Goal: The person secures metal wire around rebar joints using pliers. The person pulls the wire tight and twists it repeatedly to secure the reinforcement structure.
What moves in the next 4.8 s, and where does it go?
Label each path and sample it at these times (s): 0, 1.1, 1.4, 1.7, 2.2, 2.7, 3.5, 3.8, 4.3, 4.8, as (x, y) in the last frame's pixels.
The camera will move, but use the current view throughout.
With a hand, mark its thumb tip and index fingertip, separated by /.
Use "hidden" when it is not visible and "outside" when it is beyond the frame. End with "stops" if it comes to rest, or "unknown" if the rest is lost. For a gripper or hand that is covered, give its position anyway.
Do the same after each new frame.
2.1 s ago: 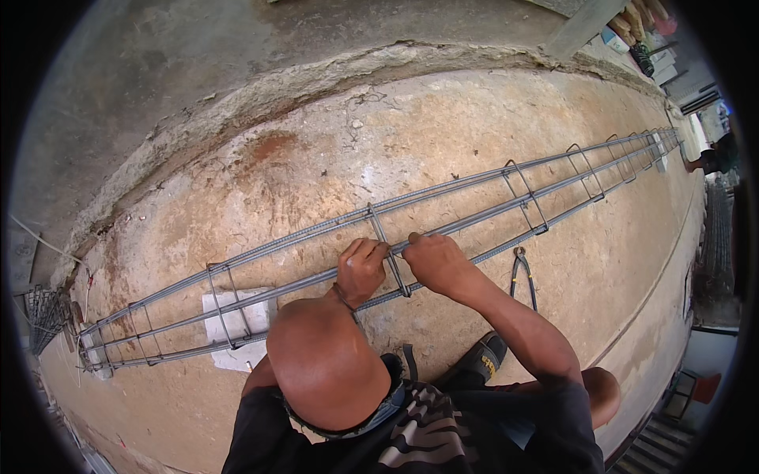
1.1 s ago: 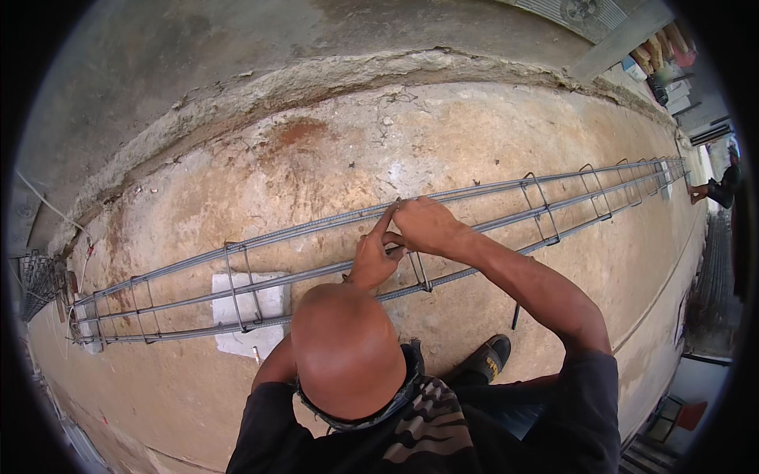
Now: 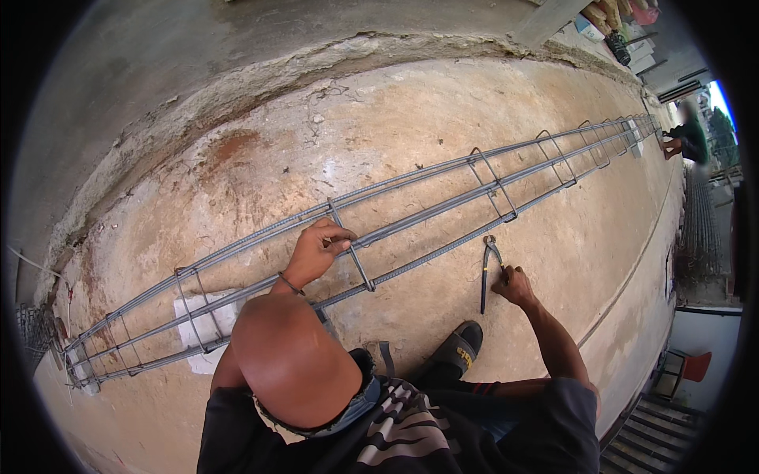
blue-handled pincer pliers: (492, 268) (442, 252) (337, 229) (320, 227) (322, 222) (330, 228) (346, 216) (375, 225) (360, 231) (367, 205)
left hand: (348, 248)/(354, 238) (354, 244)/(351, 236) (354, 237)/(355, 229) (348, 237)/(350, 226) (351, 236)/(353, 227) (348, 235)/(351, 224) (396, 236)/(391, 219) (425, 244)/(414, 222) (359, 232)/(355, 198) (412, 205)/(395, 186)
right hand: (491, 290)/(504, 277) (495, 262)/(482, 237) (412, 221)/(405, 200) (393, 211)/(394, 194) (392, 211)/(384, 195) (394, 216)/(388, 201) (398, 197)/(382, 180) (430, 229)/(437, 228) (411, 203)/(417, 195) (403, 204)/(381, 185)

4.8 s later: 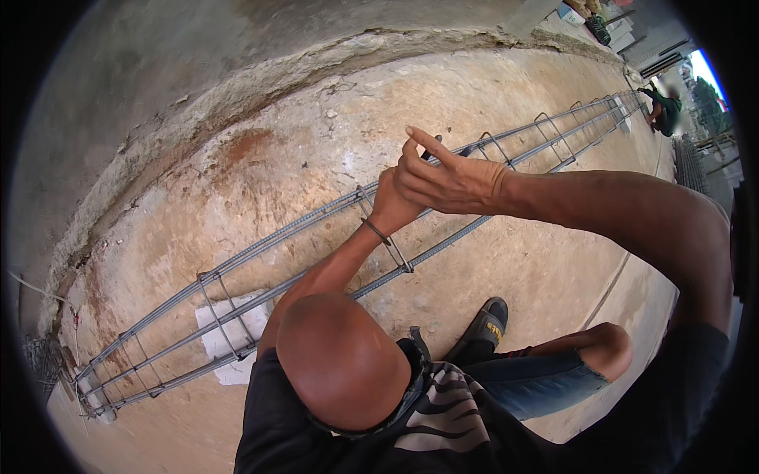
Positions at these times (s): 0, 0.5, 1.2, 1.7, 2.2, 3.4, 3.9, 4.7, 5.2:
blue-handled pincer pliers: (425, 178) (446, 192) (441, 200) (454, 199) (440, 207) (502, 283) stops
thin metal tie wire: hidden hidden hidden hidden hidden (402, 221) (395, 193) (364, 202) (361, 206)
left hand: (448, 183)/(430, 167) (454, 210)/(442, 199) (449, 220)/(434, 193) (451, 225)/(442, 188) (375, 145)/(392, 146) (399, 226)/(397, 225) (347, 173)/(347, 175) (334, 196)/(319, 210) (358, 228)/(350, 226)
right hand: (441, 182)/(420, 165) (460, 203)/(459, 193) (468, 213)/(466, 202) (475, 228)/(482, 212) (456, 216)/(474, 211) (428, 220)/(416, 209) (416, 195)/(413, 198) (380, 218)/(377, 221) (380, 224)/(375, 227)

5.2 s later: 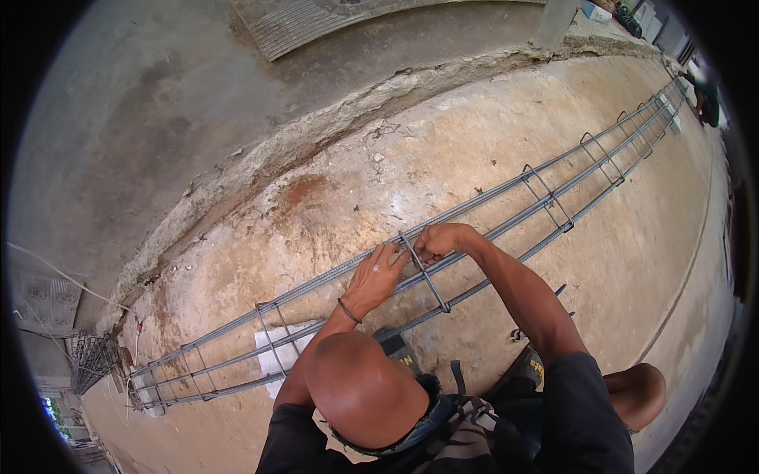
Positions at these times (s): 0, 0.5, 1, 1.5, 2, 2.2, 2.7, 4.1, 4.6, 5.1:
thin metal tie wire: (406, 246) (407, 243) (404, 242) (402, 235) (400, 224) (397, 222) (389, 224) (402, 226) stops
left hand: (401, 267)/(395, 266) (405, 263)/(399, 262) (398, 259)/(390, 251) (389, 230)/(383, 248) (397, 222)/(396, 223) (395, 224)/(396, 224) (402, 237)/(402, 231) (406, 233)/(407, 231) (402, 224)/(406, 226) (405, 224)/(394, 230)
right hand: (424, 263)/(420, 265) (421, 250)/(417, 248) (421, 249)/(419, 248) (413, 240)/(415, 243) (411, 236)/(414, 233) (407, 226)/(410, 224) (388, 234)/(386, 218) (399, 224)/(405, 218) (408, 216)/(410, 210) (538, 315)/(533, 302)

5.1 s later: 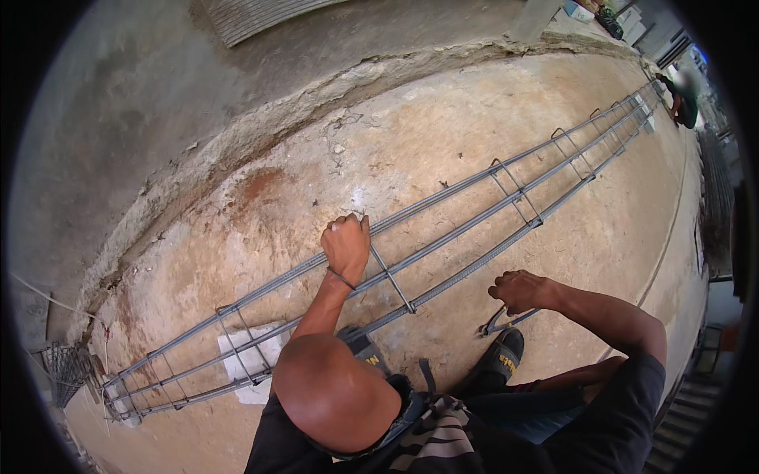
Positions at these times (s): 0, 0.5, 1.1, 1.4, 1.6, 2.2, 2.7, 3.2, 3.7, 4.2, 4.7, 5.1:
blue-handled pincer pliers: (505, 318) (509, 315) (481, 266) (375, 179) (358, 187) (363, 180) (362, 184) (337, 176) (343, 175) (363, 175) (350, 191) (347, 189)
left hand: (364, 220)/(352, 226) (359, 217)/(362, 220) (362, 223)/(366, 221) (360, 227)/(367, 224) (364, 226)/(369, 224) (365, 225)/(370, 219) (368, 220)/(369, 205) (391, 184)/(383, 188) (395, 167)/(389, 174) (406, 172)/(393, 174) (401, 172)/(393, 173) (393, 168)/(385, 167)
right hand: (504, 310)/(498, 297) (512, 316)/(507, 309) (524, 273)/(508, 266) (414, 176)/(395, 163) (400, 178)/(374, 171) (397, 167)/(382, 170) (392, 173)/(384, 167) (374, 164)/(358, 156) (389, 159)/(384, 147) (398, 161)/(395, 154) (390, 152)/(385, 144) (370, 154)/(359, 144)

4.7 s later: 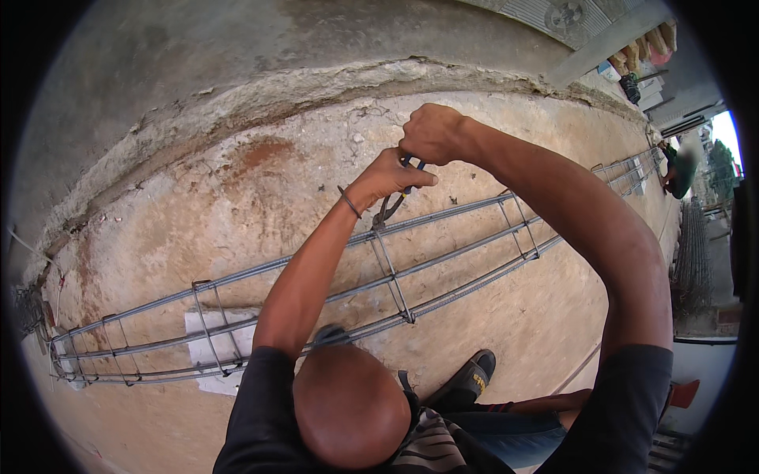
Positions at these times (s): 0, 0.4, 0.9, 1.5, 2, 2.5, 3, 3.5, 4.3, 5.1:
blue-handled pincer pliers: (400, 190) (399, 186) (404, 190) (431, 200) (421, 194) (427, 203) (494, 187) (470, 229) (494, 181) (643, 299)
left hand: (436, 182)/(425, 179) (426, 174)/(418, 171) (438, 175)/(426, 170) (318, 191)/(316, 177) (345, 223)/(352, 214) (353, 225)/(358, 213) (383, 226)/(366, 210) (374, 215)/(370, 212) (381, 231)/(373, 221) (195, 177)/(194, 174)
right hand: (428, 158)/(425, 149) (411, 154)/(404, 141) (439, 168)/(421, 148) (464, 215)/(469, 202) (456, 190)/(435, 173) (456, 200)/(452, 204) (524, 219)/(514, 226) (505, 249)/(493, 255) (517, 214)/(507, 210) (656, 329)/(654, 321)

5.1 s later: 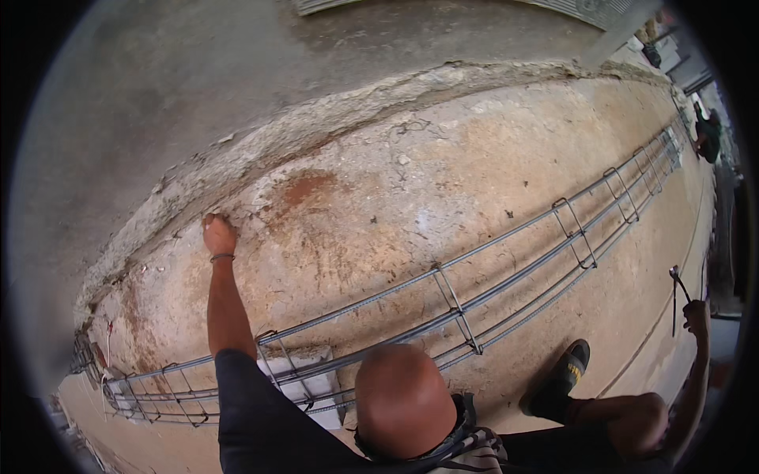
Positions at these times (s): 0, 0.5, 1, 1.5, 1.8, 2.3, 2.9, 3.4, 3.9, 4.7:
blue-handled pincer pliers: (681, 296) (608, 294) stops
thin metal tie wire: hidden hidden (647, 209) (640, 224) (636, 271) (632, 275) (622, 239) (651, 214) (611, 195) (622, 191)
left hand: (230, 215)/(228, 211) (489, 150)/(474, 154) (656, 220)/(655, 225) (641, 210)/(631, 197) (641, 246)/(639, 235) (613, 215)/(613, 220) (600, 202)/(605, 209) (599, 189)/(588, 186) (597, 173)/(587, 192) (597, 175)/(592, 182)
right hand: (692, 327)/(690, 319) (630, 253)/(634, 227) (673, 171)/(667, 169) (635, 212)/(628, 218) (633, 241)/(625, 248) (628, 253)/(619, 255) (630, 249)/(626, 257) (655, 213)/(651, 214) (615, 199)/(617, 207) (642, 196)/(638, 196)

